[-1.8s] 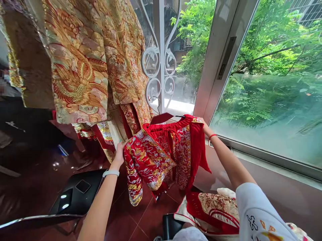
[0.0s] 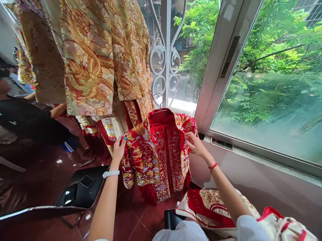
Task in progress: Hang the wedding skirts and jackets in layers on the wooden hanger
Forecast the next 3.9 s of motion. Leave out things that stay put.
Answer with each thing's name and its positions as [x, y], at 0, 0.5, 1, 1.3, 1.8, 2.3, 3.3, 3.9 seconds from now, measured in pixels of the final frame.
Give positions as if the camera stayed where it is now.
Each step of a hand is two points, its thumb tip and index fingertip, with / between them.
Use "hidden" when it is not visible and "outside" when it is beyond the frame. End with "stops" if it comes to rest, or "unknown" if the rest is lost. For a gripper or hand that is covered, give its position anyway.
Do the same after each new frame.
left hand: [126, 137]/[126, 134] [118, 130]/[118, 130] [125, 146]/[117, 143] [156, 153]/[150, 150] [162, 156]/[162, 151] [165, 149]/[168, 146] [124, 142]/[118, 143] [158, 174]/[154, 170]
right hand: [187, 139]/[186, 135] [190, 117]/[188, 120] [191, 124]/[190, 125] [166, 145]/[170, 142] [179, 145]/[180, 149] [170, 146]/[170, 148] [188, 119]/[187, 121] [170, 160]/[175, 158]

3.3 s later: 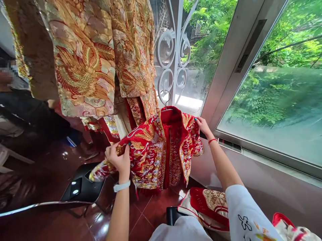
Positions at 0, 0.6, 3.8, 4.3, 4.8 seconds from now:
red embroidered wedding jacket: [158, 147] [161, 144] [162, 148] [166, 150] [166, 149]
left hand: [126, 143]/[120, 144] [161, 175]/[157, 171] [160, 196]/[159, 193] unknown
right hand: [196, 118]/[193, 120] [174, 161]/[179, 159] [176, 186]/[176, 185] [179, 199]/[178, 204] [181, 206]/[181, 200]

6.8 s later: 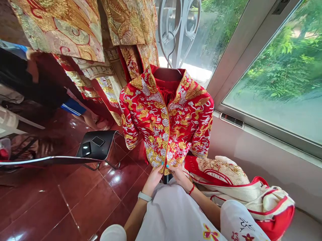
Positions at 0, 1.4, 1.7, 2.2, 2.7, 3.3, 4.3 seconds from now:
right hand: [166, 166]/[168, 157] [169, 163]/[170, 158] [175, 163]/[178, 163] [169, 166]/[170, 168] [168, 168]/[168, 170] [163, 160]/[168, 163] [163, 155]/[169, 158]

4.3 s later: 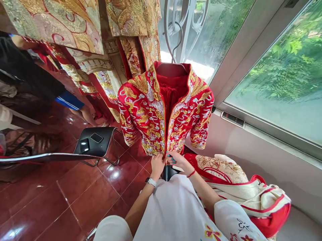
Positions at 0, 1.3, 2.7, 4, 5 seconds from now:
left hand: [163, 157]/[164, 157] [164, 139]/[166, 142] [109, 89]/[113, 94] [143, 129]/[135, 123] [149, 145]/[150, 144]
right hand: [164, 154]/[170, 157] [168, 93]/[170, 100] [209, 85]/[207, 85] [184, 121]/[191, 116] [176, 141]/[176, 142]

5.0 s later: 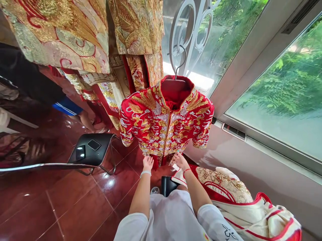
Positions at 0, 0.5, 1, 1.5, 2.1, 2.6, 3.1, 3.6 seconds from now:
left hand: [149, 155]/[149, 154] [155, 153]/[155, 153] [159, 171]/[157, 170] [156, 163]/[153, 162] [141, 114]/[132, 99] [134, 104]/[134, 98] [128, 102]/[128, 98] [137, 123]/[126, 113]
right hand: [177, 152]/[177, 152] [174, 158]/[176, 155] [172, 156]/[173, 158] [174, 157]/[180, 155] [191, 120]/[198, 107] [212, 87]/[205, 91] [206, 97]/[203, 98] unknown

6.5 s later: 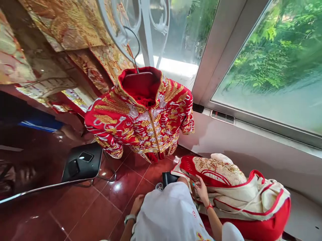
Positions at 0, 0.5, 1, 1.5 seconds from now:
wooden hanger with black arms: [188, 181] [177, 185] [168, 177] [146, 80]
left hand: [147, 195]/[150, 197] [163, 176]/[165, 161] [131, 163]/[136, 159] [111, 104]/[116, 104]
right hand: [192, 183]/[191, 178] [189, 189]/[179, 186] [166, 156]/[159, 151] [150, 77]/[148, 50]

